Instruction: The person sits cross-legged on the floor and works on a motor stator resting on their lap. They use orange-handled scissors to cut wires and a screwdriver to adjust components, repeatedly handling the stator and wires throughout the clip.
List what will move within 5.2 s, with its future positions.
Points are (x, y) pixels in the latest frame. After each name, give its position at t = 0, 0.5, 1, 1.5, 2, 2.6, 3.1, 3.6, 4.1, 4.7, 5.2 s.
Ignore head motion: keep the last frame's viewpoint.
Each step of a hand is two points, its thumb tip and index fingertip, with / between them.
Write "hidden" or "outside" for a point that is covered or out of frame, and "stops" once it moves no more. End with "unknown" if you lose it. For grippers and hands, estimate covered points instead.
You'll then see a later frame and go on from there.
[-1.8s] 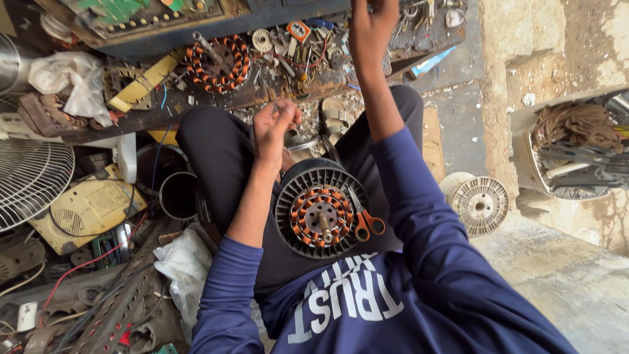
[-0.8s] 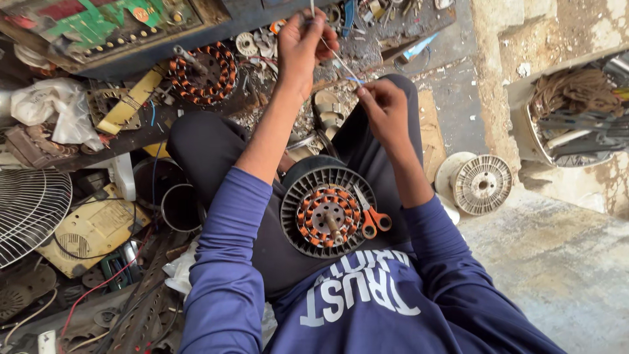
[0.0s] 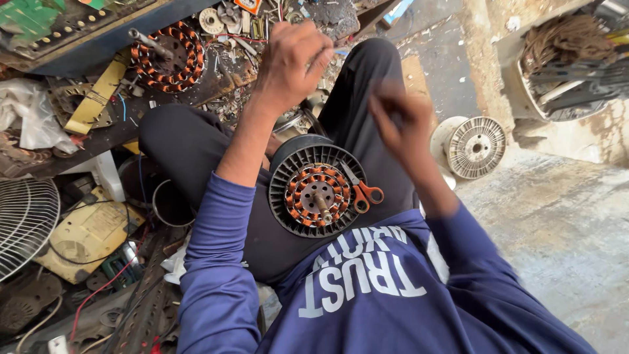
orange-handled scissors: (363, 191) (380, 192) (398, 147) (336, 72) (340, 62) (342, 57) (379, 97) (392, 184) (382, 185) (368, 201) (368, 201)
thin white insulating sleeve: (280, 14) (316, 36) (320, 34) (323, 32) (312, 2) (317, 44) hidden hidden hidden hidden hidden
left hand: (335, 50)/(329, 51) (327, 30)/(323, 33) (323, 23)/(320, 28) (322, 36)/(315, 35) (324, 25)/(316, 39) (317, 23)/(310, 37) outside (306, 12)/(306, 11) (245, 230)/(244, 223) (245, 276)/(242, 272) (390, 232)/(374, 240)
right hand: (372, 108)/(373, 96) (373, 205)/(370, 185) (383, 152)/(388, 135) (327, 95)/(328, 76) (334, 87)/(330, 80) (339, 77)/(336, 83) (366, 119)/(368, 108) (385, 197)/(401, 186) (389, 189)/(391, 178) (378, 193)/(385, 189) (389, 220)/(392, 222)

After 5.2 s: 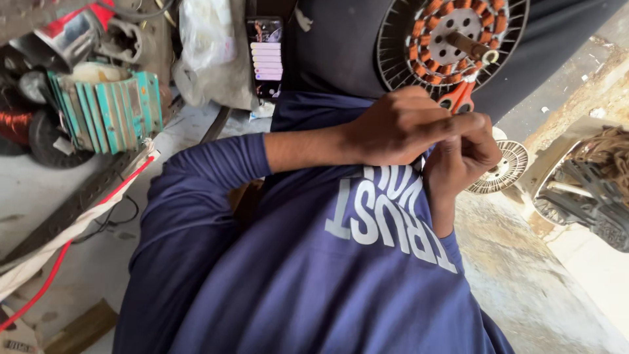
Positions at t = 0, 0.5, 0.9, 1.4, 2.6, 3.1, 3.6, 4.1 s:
copper-wound motor stator with shaft: (458, 36) (458, 36) (450, 35) (463, 36) (446, 49) stops
left hand: (450, 134)/(484, 112) (458, 122)/(487, 96) (434, 83)/(436, 67) (450, 78)/(454, 68) (442, 71)/(452, 61) (442, 70)/(450, 61) (439, 71)/(445, 57) (432, 72)/(443, 56)
right hand: (452, 126)/(447, 132) (466, 118)/(461, 114) (510, 110)/(516, 107) (508, 103)/(513, 100) (476, 81)/(480, 72) (473, 79)/(476, 72) (463, 74)/(465, 68) (452, 77)/(457, 70)

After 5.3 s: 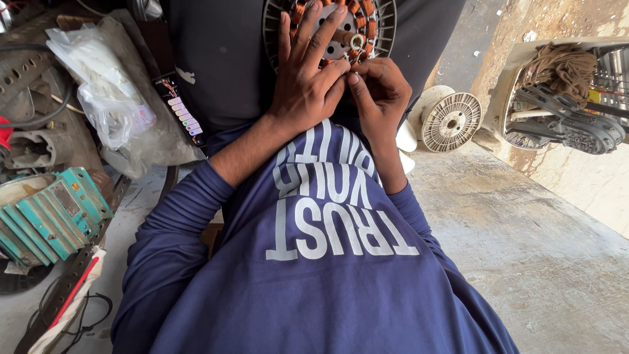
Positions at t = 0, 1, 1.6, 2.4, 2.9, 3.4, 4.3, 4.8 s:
copper-wound motor stator with shaft: (336, 31) (338, 39) (339, 36) (343, 30) (344, 28) (343, 29) (322, 39) (322, 39)
left hand: (344, 69)/(339, 70) (342, 73)/(345, 68) (347, 70)/(344, 71) (355, 60)/(346, 43) (360, 42)/(373, 24) (345, 69)/(335, 66) outside outside
right hand: (352, 75)/(355, 70) (354, 76)/(358, 73) (353, 76)/(357, 66) (385, 68)/(394, 71) (394, 62)/(405, 48) (401, 56)/(414, 40) outside outside

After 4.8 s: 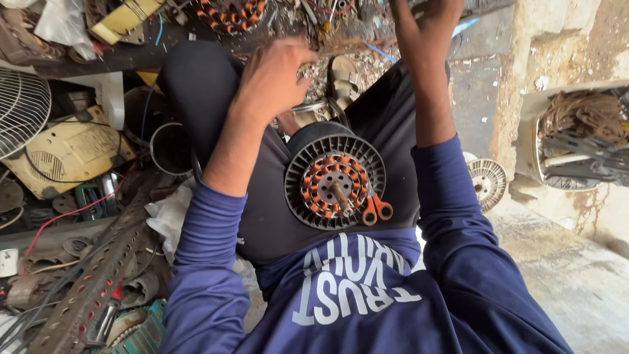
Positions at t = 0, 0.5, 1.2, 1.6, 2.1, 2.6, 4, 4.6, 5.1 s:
dark blue metal bracket panel: hidden hidden (491, 0) (541, 2) stops
left hand: (305, 74)/(318, 48) (305, 76)/(308, 54) (296, 80)/(308, 60) (292, 82)/(304, 72) (294, 81)/(299, 73) (299, 48)/(299, 51) (335, 49)/(334, 51) (336, 59)/(330, 54) (340, 61)/(338, 56)

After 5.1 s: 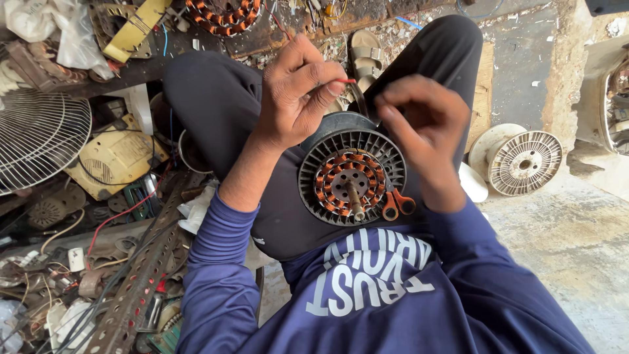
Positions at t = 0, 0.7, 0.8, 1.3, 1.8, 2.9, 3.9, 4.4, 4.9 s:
orange-handled scissors: (395, 200) (396, 204) (394, 207) (394, 124) (363, 100) (359, 88) (398, 143) (380, 128) (355, 104)
short red wire: (345, 81) (343, 58) (341, 56) (351, 59) (350, 58) (335, 62) (329, 72) (341, 65) (342, 67)
left hand: (346, 83)/(344, 76) (335, 60)/(341, 57) (333, 63)/(337, 56) (344, 62)/(342, 65) (342, 63)/(339, 64) (341, 71)/(335, 82) (328, 78)/(331, 84) (335, 63)/(334, 70) (339, 66)/(339, 70)
right hand: (386, 111)/(390, 102) (398, 212)/(404, 198) (393, 214)/(401, 195) (382, 147)/(397, 121) (352, 130)/(358, 97) (362, 106)/(366, 84) (396, 163)/(410, 144) (371, 150)/(380, 125) (347, 129)/(352, 99)

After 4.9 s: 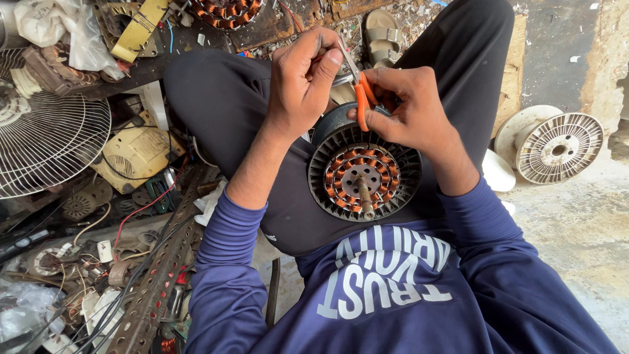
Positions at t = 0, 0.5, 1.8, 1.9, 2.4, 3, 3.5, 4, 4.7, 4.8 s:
orange-handled scissors: (361, 88) (364, 88) (367, 94) (361, 90) (365, 78) (363, 84) (413, 61) (409, 157) (405, 172) (405, 172)
left hand: (340, 49)/(341, 54) (340, 48)/(343, 54) (338, 47)/(338, 59) (338, 47)/(336, 62) (335, 48)/(335, 66) (339, 53)/(342, 68) (335, 52)/(336, 66) (334, 50)/(346, 47) (365, 67)/(362, 64) (369, 69)/(364, 64)
right hand: (353, 114)/(358, 83) (356, 114)/(367, 82) (358, 119)/(368, 85) (351, 114)/(360, 77) (365, 94)/(372, 75) (358, 112)/(366, 73) (388, 64)/(397, 44) (410, 174)/(423, 162) (399, 105)/(409, 79) (370, 95)/(387, 63)

